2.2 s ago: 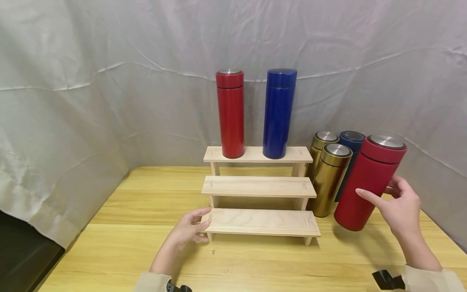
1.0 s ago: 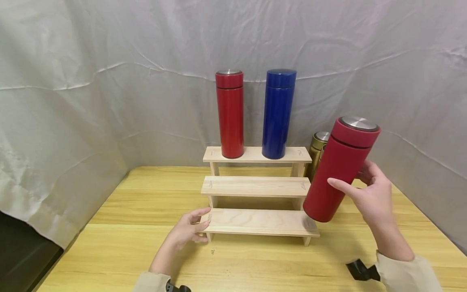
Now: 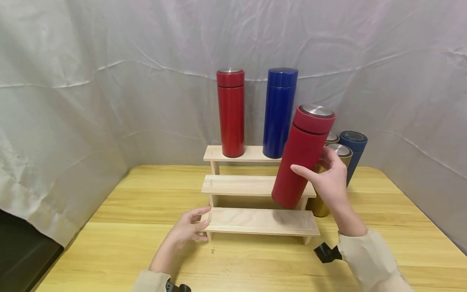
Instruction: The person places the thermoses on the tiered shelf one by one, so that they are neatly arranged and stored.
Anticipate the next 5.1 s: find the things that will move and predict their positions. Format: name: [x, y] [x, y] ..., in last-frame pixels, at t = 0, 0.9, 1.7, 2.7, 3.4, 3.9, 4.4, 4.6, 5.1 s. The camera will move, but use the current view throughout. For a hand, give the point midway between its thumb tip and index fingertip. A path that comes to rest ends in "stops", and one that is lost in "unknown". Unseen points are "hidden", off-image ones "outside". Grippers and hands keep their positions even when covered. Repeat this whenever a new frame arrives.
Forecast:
matte red thermos: [303, 157] [273, 147] [246, 145] [232, 146] stops
right hand: [304, 154] [274, 143] [248, 142] [235, 143] [235, 143] [245, 145] [259, 155] [269, 161] [297, 166]

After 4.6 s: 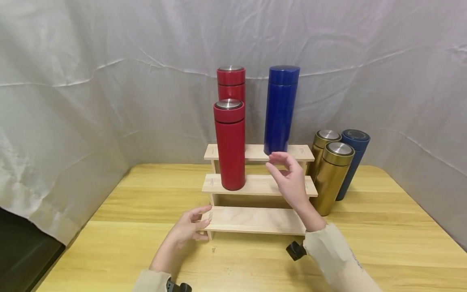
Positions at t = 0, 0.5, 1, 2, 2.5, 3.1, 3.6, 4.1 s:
right hand: [270, 160] [298, 165] [316, 166] [345, 163] [338, 171] [332, 176] [332, 176] [338, 173]

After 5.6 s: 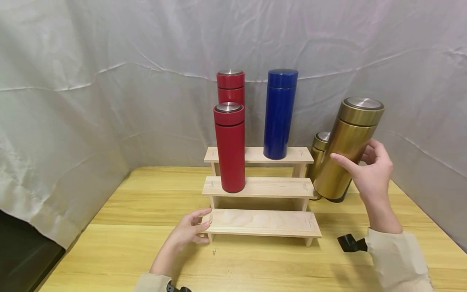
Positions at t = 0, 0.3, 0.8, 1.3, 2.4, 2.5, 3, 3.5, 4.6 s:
gold thermos: [347, 149] [337, 147] [312, 148] [292, 149] [284, 149] stops
right hand: [346, 147] [335, 145] [312, 146] [294, 146] [286, 145] [287, 145] [297, 147] [311, 155] [347, 166]

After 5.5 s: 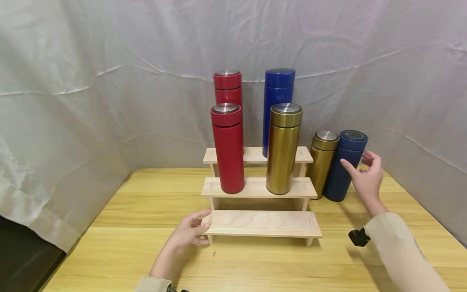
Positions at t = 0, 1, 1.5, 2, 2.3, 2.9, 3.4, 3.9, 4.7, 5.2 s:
matte navy thermos: [344, 165] [345, 165] [346, 166] [349, 168] [353, 169] [358, 171] [357, 169] [357, 167] [348, 169] [332, 175]
right hand: [356, 155] [351, 158] [351, 157] [355, 162] [359, 162] [365, 163] [363, 161] [364, 159] [354, 160] [338, 165]

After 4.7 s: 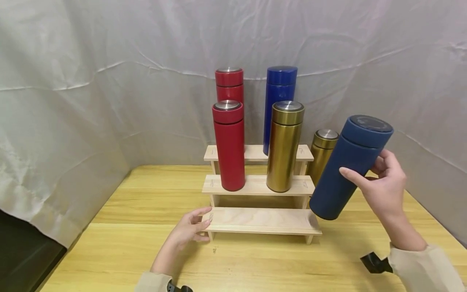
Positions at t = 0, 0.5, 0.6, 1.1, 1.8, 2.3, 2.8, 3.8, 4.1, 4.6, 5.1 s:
matte navy thermos: [350, 167] [333, 173] [329, 173] [305, 176] [270, 177] [251, 180] [238, 183] [230, 185] stops
right hand: [355, 158] [339, 163] [335, 163] [309, 167] [274, 169] [255, 172] [241, 176] [231, 175] [232, 175] [243, 178] [258, 183]

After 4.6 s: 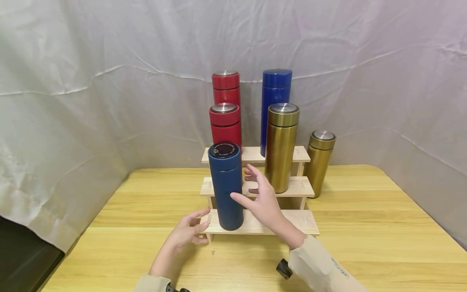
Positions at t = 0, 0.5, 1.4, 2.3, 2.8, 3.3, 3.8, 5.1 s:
right hand: [241, 179] [256, 184] [294, 182] [320, 167] [327, 153] [324, 144] [323, 146] [333, 151]

